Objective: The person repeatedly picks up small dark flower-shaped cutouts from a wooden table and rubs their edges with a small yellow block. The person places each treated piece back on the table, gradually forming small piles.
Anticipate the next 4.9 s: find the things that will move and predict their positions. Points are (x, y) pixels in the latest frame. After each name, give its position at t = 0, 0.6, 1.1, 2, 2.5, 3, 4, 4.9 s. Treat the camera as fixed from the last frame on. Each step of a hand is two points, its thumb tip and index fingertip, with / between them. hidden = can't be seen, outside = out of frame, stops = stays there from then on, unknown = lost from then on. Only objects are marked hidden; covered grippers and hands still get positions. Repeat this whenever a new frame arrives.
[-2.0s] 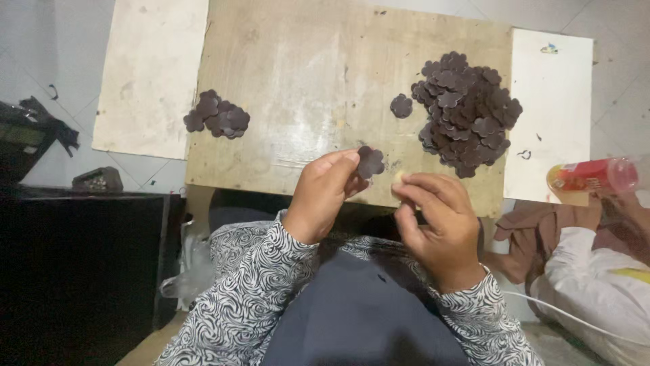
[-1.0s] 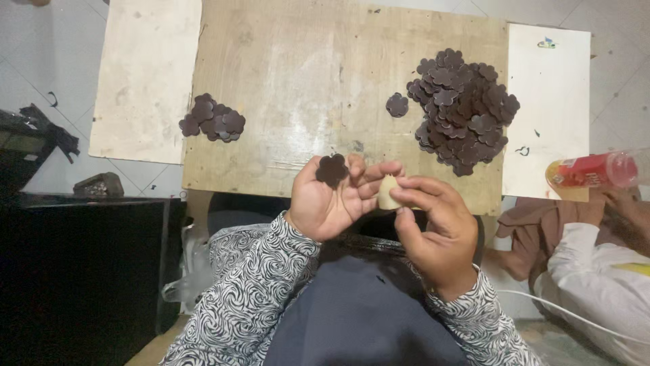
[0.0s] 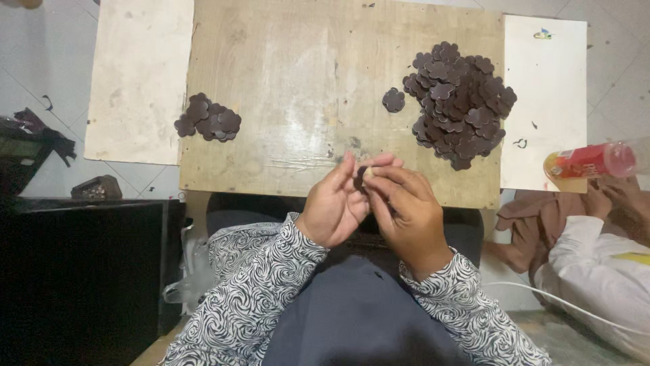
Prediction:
small yellow block: (369, 174) (395, 157) (385, 161) (364, 184) (385, 152) (416, 153) (410, 155) (371, 159)
dark brown flower cutout: (362, 178) (371, 179) (367, 175) (360, 171) (366, 174) (350, 167) (287, 83) (287, 83)
left hand: (351, 158)/(388, 158) (364, 184)/(382, 158) (354, 166)/(378, 150) (341, 168)/(374, 146) (366, 188)/(381, 154) (343, 175)/(368, 145) (281, 117)/(272, 91) (309, 170)/(311, 164)
right hand: (372, 191)/(370, 175) (391, 171)/(392, 158) (382, 182)/(384, 170) (371, 204)/(369, 192) (387, 169)/(387, 152) (426, 160)/(427, 149) (416, 159)/(418, 153) (385, 175)/(385, 163)

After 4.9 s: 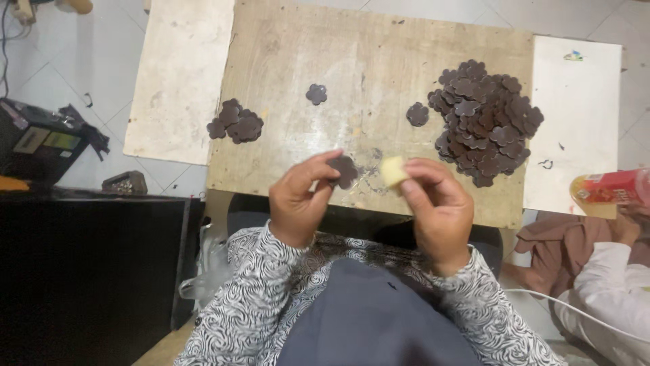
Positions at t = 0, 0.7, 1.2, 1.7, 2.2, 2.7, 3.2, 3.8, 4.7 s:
small yellow block: (393, 171) (365, 169) (374, 178) (394, 168) (374, 188) (390, 177) (367, 180) (421, 125) (391, 171)
dark brown flower cutout: (342, 171) (351, 177) (358, 181) (358, 179) (358, 198) (355, 188) (355, 198) (382, 168) (377, 169)
left hand: (330, 178)/(334, 172) (362, 191)/(361, 152) (349, 188)/(345, 147) (345, 183)/(342, 148) (360, 204)/(341, 150) (367, 196)/(369, 187) (375, 202)/(383, 192) (386, 183)/(397, 163) (365, 156)/(394, 155)
right hand: (406, 187)/(407, 175) (374, 190)/(370, 171) (377, 194)/(377, 178) (391, 188)/(390, 172) (386, 205)/(380, 192) (393, 193)/(395, 180) (377, 192)/(375, 180) (429, 136)/(432, 121) (402, 191)/(402, 177)

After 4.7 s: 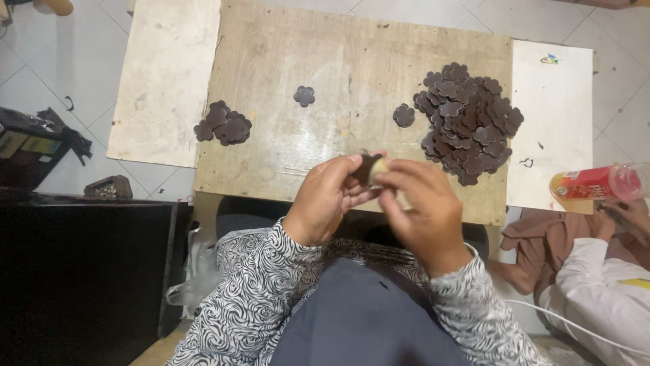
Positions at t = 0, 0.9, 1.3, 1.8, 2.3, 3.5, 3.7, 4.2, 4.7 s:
small yellow block: (379, 171) (410, 169) (411, 166) (412, 166) (408, 165) (366, 156) (356, 173) (382, 164) (340, 186)
dark brown flower cutout: (365, 168) (305, 96) stops
dark brown flower cutout: hidden hidden (237, 128) (237, 128) (271, 137) (355, 183) (347, 177) (351, 179) (349, 171)
left hand: (353, 156)/(382, 155) (304, 118)/(295, 94) (254, 134)/(224, 116) (252, 135)/(227, 114) (273, 141)/(276, 113) (357, 193)/(372, 169) (357, 190)/(371, 175) (349, 193)/(370, 168) (332, 166)/(362, 156)
right hand: (390, 190)/(389, 177) (416, 175)/(417, 168) (418, 172)/(420, 165) (418, 170)/(420, 164) (417, 168)/(417, 156) (368, 172)/(366, 157) (370, 184)/(366, 168) (387, 178)/(386, 163) (343, 206)/(339, 190)

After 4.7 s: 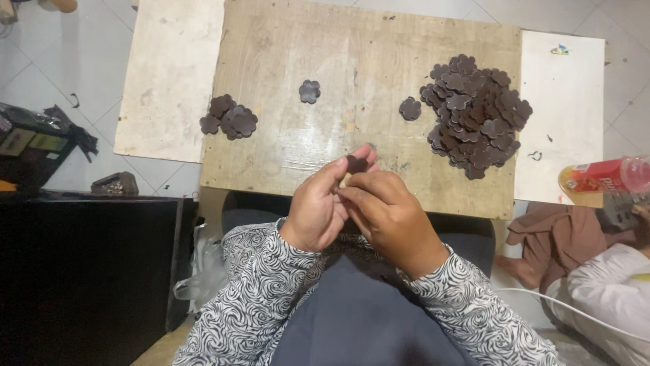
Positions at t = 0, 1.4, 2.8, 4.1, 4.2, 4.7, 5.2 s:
small yellow block: (346, 180) (376, 163) (422, 154) (377, 173) (401, 163) (414, 167) (401, 170)
dark brown flower cutout: (354, 166) (360, 165) (317, 94) stops
dark brown flower cutout: hidden hidden (304, 138) (358, 191) (350, 188) (314, 80) (314, 80)
left hand: (338, 161)/(368, 150) (363, 175)/(373, 161) (299, 137)/(301, 133) (333, 146)/(386, 151) (330, 144)/(373, 148) (298, 81)/(285, 68) (249, 126)/(237, 114)
right hand: (349, 200)/(346, 184) (389, 177)/(387, 165) (436, 160)/(433, 149) (386, 185)/(387, 172) (409, 177)/(412, 163) (422, 175)/(422, 163) (407, 178)/(407, 165)

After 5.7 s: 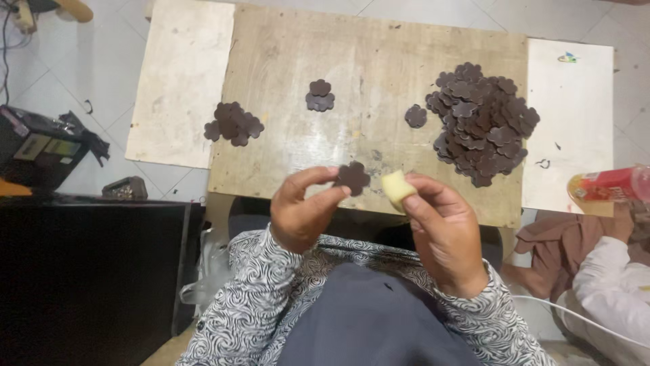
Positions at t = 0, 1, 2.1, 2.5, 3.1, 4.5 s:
small yellow block: (397, 188) (404, 170) (385, 181) (402, 174) (393, 188) (377, 184)
dark brown flower cutout: (351, 178) (385, 188) (372, 179) (374, 188) (378, 192) (364, 178)
left hand: (341, 189)/(346, 187) (373, 200)/(384, 173) (358, 188)/(375, 165) (361, 193)/(371, 169) (376, 190)/(381, 177) (355, 182)/(364, 154)
right hand: (411, 201)/(406, 183) (405, 183)/(405, 170) (393, 193)/(393, 181) (403, 186)/(402, 174) (392, 196)/(394, 186) (384, 193)/(385, 180)

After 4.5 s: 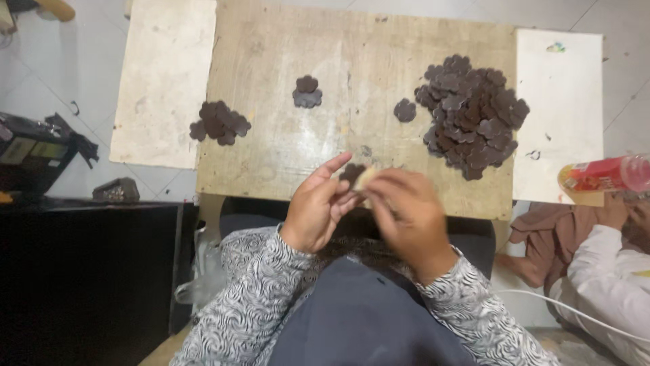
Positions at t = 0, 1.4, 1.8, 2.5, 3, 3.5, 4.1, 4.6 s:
small yellow block: (367, 180) (373, 180) (391, 170) (373, 187) (361, 173) (362, 167) (353, 184) (364, 174)
dark brown flower cutout: (352, 175) (312, 97) stops
dark brown flower cutout: hidden (299, 140) (359, 167) (337, 187) (343, 186) (344, 186) (340, 184) (345, 171)
left hand: (345, 178)/(354, 150) (293, 144)/(290, 130) (343, 178)/(348, 156) (324, 178)/(364, 155) (347, 194)/(360, 158) (346, 197)/(361, 159) (343, 194)/(362, 158) (346, 176)/(360, 156)
right hand: (373, 190)/(374, 176) (384, 187)/(379, 176) (404, 179)/(397, 168) (385, 195)/(380, 180) (367, 185)/(367, 171) (368, 188)/(364, 172) (363, 195)/(361, 183) (371, 188)/(367, 177)

